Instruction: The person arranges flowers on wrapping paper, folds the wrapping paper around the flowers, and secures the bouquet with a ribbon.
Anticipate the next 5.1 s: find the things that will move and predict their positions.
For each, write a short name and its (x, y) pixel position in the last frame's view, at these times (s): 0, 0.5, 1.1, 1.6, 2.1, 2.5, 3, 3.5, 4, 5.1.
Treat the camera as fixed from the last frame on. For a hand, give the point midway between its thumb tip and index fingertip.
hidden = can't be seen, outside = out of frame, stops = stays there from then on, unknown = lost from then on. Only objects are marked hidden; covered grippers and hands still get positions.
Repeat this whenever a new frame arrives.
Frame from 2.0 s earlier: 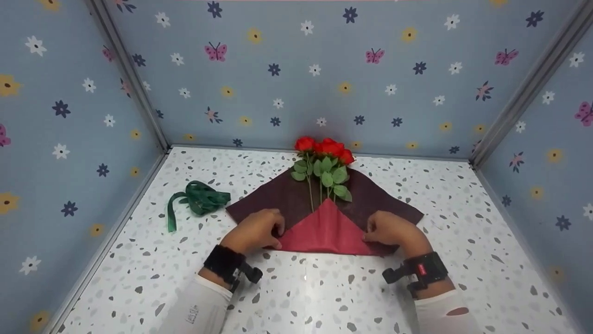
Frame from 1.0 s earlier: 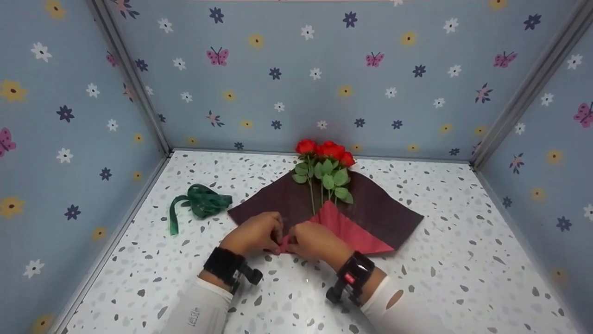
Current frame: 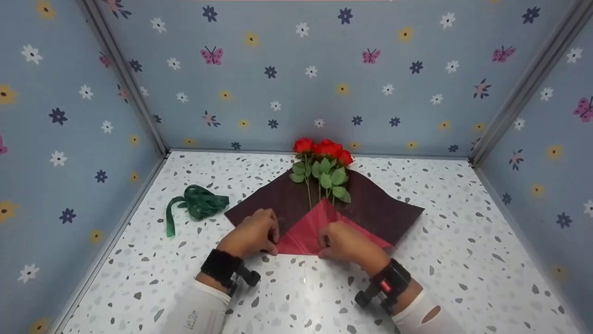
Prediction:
left hand: (270, 245) (271, 245) (270, 245) (263, 244) (259, 243) (260, 232) (246, 200) (242, 196) (256, 195) (279, 200)
right hand: (317, 248) (343, 250) (370, 248) (379, 247) (392, 247) (393, 247) (393, 247) (394, 247) (393, 247) (370, 229)

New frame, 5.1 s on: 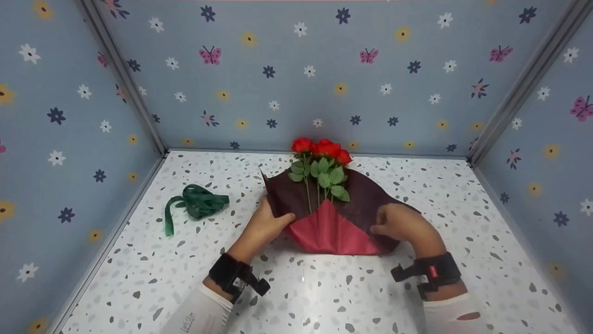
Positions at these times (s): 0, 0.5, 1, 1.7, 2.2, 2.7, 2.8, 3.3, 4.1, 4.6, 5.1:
red and maroon wrapping paper: (327, 215) (329, 212) (335, 210) (340, 205) stops
left hand: (277, 199) (281, 205) (293, 195) (321, 224) (328, 234) (324, 229) (322, 229) (315, 225) (313, 234) (312, 230) (308, 215)
right hand: (368, 228) (318, 240) (317, 239) (333, 231) (364, 199) (333, 236) (334, 237) (326, 235) (322, 233) (319, 239) (314, 243)

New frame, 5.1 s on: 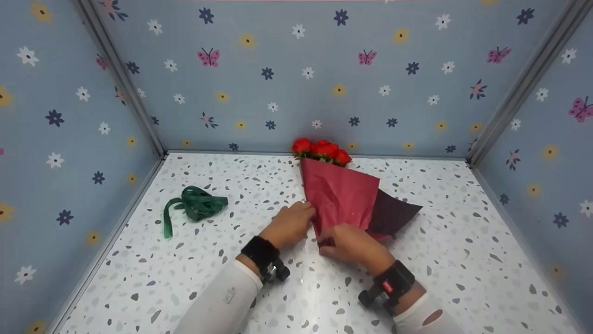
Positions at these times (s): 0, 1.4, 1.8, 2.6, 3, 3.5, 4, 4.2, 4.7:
left hand: (306, 217) (305, 203) (303, 193) (302, 184) (301, 182) (303, 195) (309, 224) (312, 230) (316, 233)
right hand: (312, 245) (315, 249) (315, 248) (316, 245) (317, 246) (318, 243) (319, 243) (328, 237) (364, 210)

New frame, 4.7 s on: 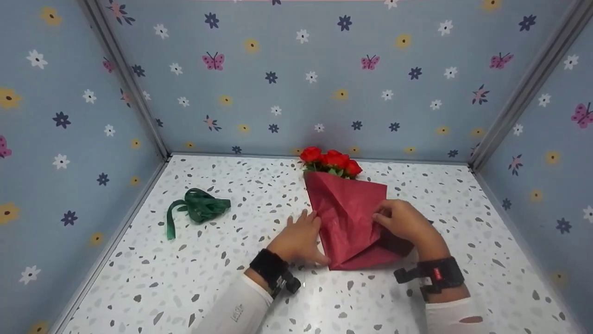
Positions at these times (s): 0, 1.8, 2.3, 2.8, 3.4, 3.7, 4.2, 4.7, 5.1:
red and maroon wrapping paper: (349, 217) (355, 217) (354, 217) (351, 215) (331, 209) (330, 213) stops
left hand: (318, 236) (337, 240) (339, 221) (343, 224) (325, 238) (318, 245) (321, 234) (324, 239) (323, 239)

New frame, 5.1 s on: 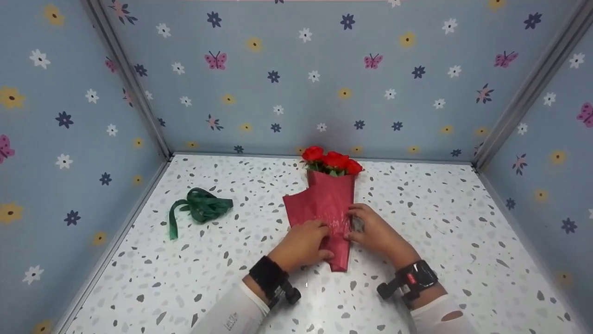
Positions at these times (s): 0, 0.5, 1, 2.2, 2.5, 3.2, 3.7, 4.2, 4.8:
right hand: (337, 220) (337, 231) (336, 235) (343, 204) (344, 196) (347, 188) (342, 213) (337, 238) (334, 241)

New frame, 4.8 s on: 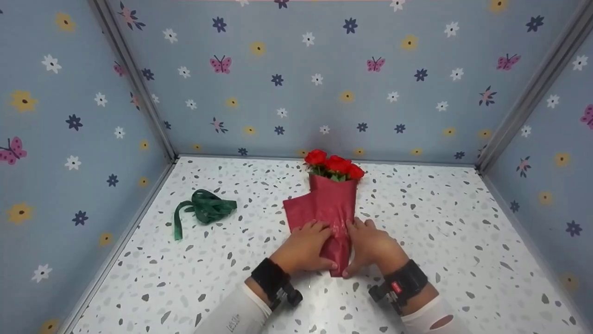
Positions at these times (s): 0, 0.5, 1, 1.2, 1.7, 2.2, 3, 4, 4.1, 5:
red and maroon wrapping paper: (331, 216) (331, 216) (330, 216) (330, 216) (348, 214) (413, 211) (461, 212) (467, 218) stops
bunch of red roses: (335, 167) (335, 167) (335, 167) (333, 167) (356, 167) (422, 168) (466, 170) stops
green ribbon: (208, 207) (208, 207) (208, 207) (208, 207) (208, 207) (208, 207) (208, 207) (202, 201) (201, 201) (254, 226)
left hand: (329, 242) (320, 235) (304, 234) (304, 234) (304, 233) (303, 233) (303, 234) (223, 198) (228, 197) (321, 217)
right hand: (337, 242) (339, 238) (315, 241) (314, 242) (332, 237) (397, 230) (441, 226) (409, 202) (405, 202) (320, 218)

